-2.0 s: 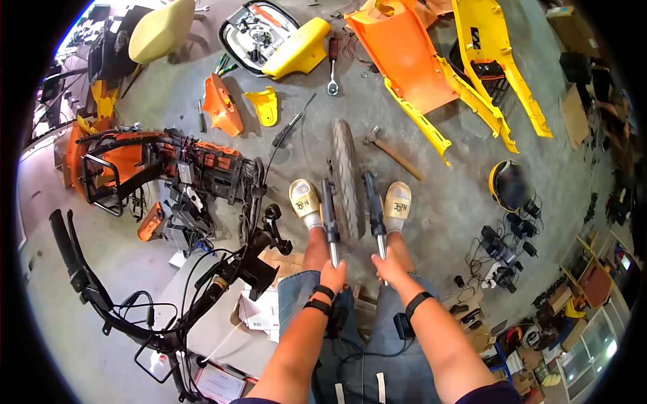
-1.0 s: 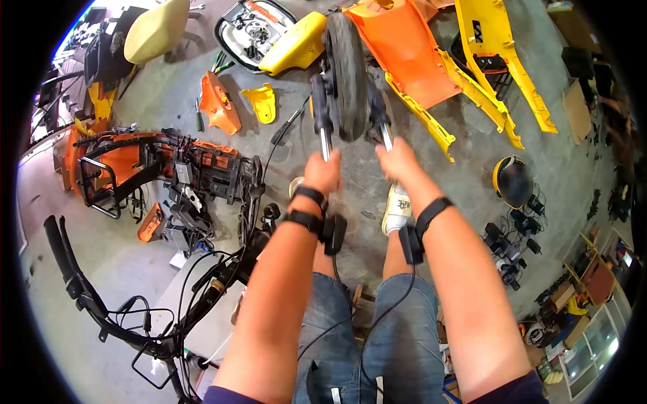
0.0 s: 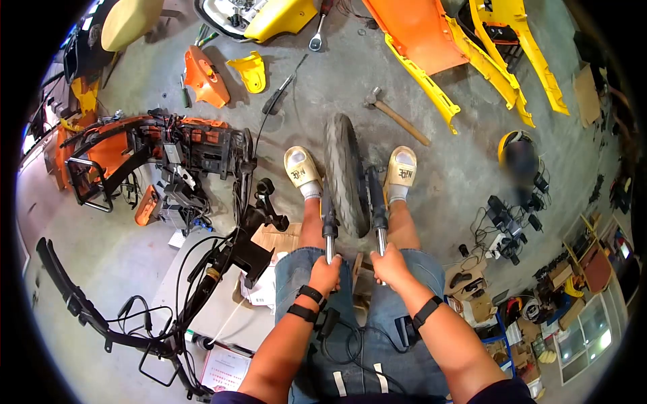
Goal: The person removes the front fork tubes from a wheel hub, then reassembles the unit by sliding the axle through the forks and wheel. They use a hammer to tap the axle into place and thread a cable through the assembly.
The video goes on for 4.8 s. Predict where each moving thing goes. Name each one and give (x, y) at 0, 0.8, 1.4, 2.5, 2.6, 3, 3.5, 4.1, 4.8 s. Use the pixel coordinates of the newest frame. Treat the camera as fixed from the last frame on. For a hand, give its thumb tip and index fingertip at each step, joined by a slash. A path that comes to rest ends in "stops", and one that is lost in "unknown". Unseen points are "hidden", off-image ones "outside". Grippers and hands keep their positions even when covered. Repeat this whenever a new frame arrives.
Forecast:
black wheel with fork tubes: (349, 186) (366, 223) (365, 221) (365, 222) (366, 221) (367, 215) stops
left hand: (339, 254)/(336, 262) (357, 269)/(355, 280) (353, 266)/(351, 276) (354, 267)/(350, 277) (354, 267)/(352, 279) (356, 267)/(350, 275) (356, 267)/(351, 274) (354, 265)/(352, 278) (353, 269)/(351, 280)
right hand: (373, 251)/(381, 251) (390, 268)/(392, 274) (384, 266)/(387, 272) (384, 266)/(388, 273) (386, 265)/(386, 274) (388, 264)/(387, 271) (385, 261)/(386, 271) (385, 264)/(385, 272) (386, 266)/(385, 275)

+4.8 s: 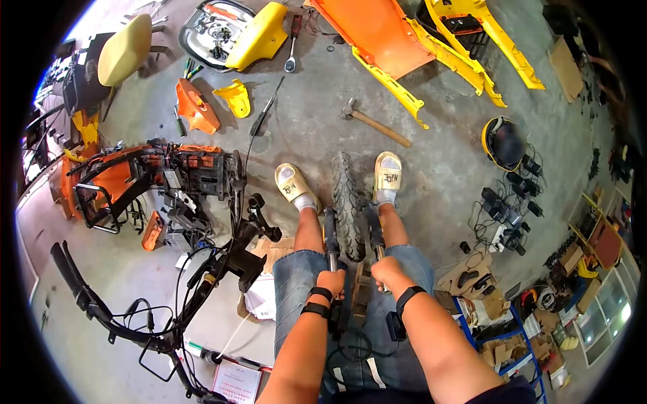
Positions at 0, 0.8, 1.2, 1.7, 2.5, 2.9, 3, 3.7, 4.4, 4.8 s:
black wheel with fork tubes: (350, 215) (349, 217) (351, 225) (351, 225) (351, 221) (350, 210) (348, 199) (302, 50) (357, 167) (358, 163)
left hand: (342, 270)/(342, 281) (344, 269)/(346, 280) (344, 271)/(346, 281) (346, 271)/(347, 282) (348, 272)/(348, 282) (347, 263)/(346, 273) (345, 253)/(344, 264) (298, 171)/(298, 181) (336, 242)/(334, 250) (337, 238)/(336, 244)
right hand: (374, 265)/(374, 273) (378, 263)/(378, 269) (378, 264)/(377, 270) (380, 265)/(379, 268) (378, 265)/(380, 268) (379, 256)/(382, 260) (379, 245)/(378, 251) (360, 154)/(366, 154) (374, 229)/(379, 236) (375, 224)/(377, 234)

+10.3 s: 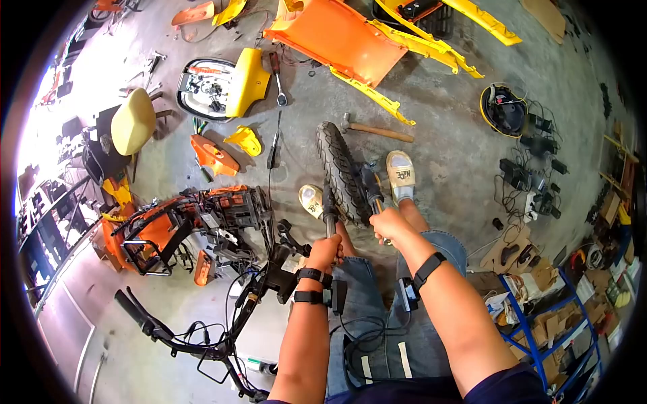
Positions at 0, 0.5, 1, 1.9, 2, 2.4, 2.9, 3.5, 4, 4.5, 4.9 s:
black wheel with fork tubes: (345, 181) (340, 188) (336, 193) (344, 223) (348, 227) (340, 230) (338, 222) (331, 225) (340, 254) (348, 249) (341, 250)
left hand: (340, 236)/(340, 241) (340, 234)/(339, 239) (334, 234)/(334, 231) (341, 239)/(343, 249) (342, 244)/(340, 251) (346, 255)/(349, 263) (348, 239)/(346, 249) (373, 240)/(382, 240) (372, 270)/(379, 272) (391, 266)/(397, 269) (377, 271)/(375, 263)
right hand: (374, 219)/(374, 226) (368, 214)/(372, 222) (363, 199)/(362, 204) (363, 220)/(365, 217) (368, 228)/(369, 226) (365, 238)/(366, 239) (351, 221)/(351, 221) (371, 214)/(375, 211) (372, 253)/(376, 251) (382, 251)/(383, 249) (357, 231)/(359, 220)

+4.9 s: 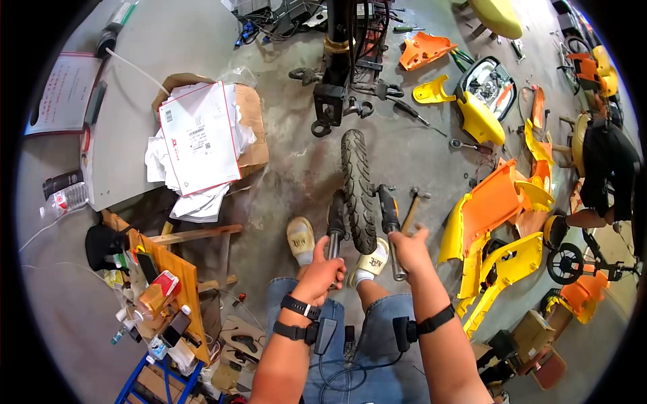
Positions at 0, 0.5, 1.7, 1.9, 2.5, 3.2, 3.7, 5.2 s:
black wheel with fork tubes: (359, 199) (377, 184) (390, 219) (403, 220) (414, 169) (398, 158) (396, 160) (387, 158)
left hand: (340, 256)/(339, 247) (369, 223)/(380, 222) (363, 194)/(358, 191) (371, 198)/(367, 191) (348, 161)/(352, 159) (309, 149)/(315, 149) (360, 182)/(347, 180) (348, 195)/(344, 189)
right hand: (395, 229)/(398, 228) (465, 200)/(435, 216) (455, 218)/(418, 221) (450, 218)/(425, 215) (336, 172)/(351, 173) (313, 192)/(328, 189) (314, 197)/(315, 189) (400, 169)/(401, 170)

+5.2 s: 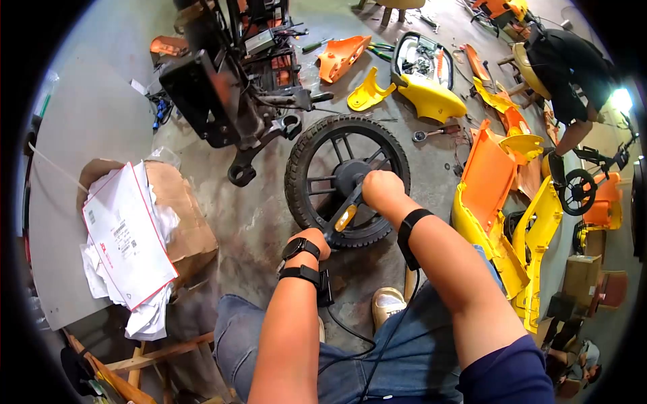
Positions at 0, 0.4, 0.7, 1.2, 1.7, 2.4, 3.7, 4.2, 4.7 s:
black wheel with fork tubes: (349, 182) (354, 180) (357, 179) (356, 179) (364, 178) (359, 175) (363, 175) stops
left hand: (320, 251)/(314, 246) (324, 251)/(314, 243) (307, 238)/(296, 229) (298, 239)/(292, 231) (343, 210)/(326, 179) (355, 200)/(345, 192) (363, 198)/(353, 192) (363, 199)/(351, 191) (327, 242)/(305, 218)
right hand: (370, 187)/(373, 188) (368, 184)/(375, 186) (375, 185)/(373, 182) (373, 190)/(370, 188) (423, 147)/(428, 154) (402, 173)/(409, 166) (402, 173)/(411, 167) (402, 170)/(411, 171) (466, 259)/(467, 255)

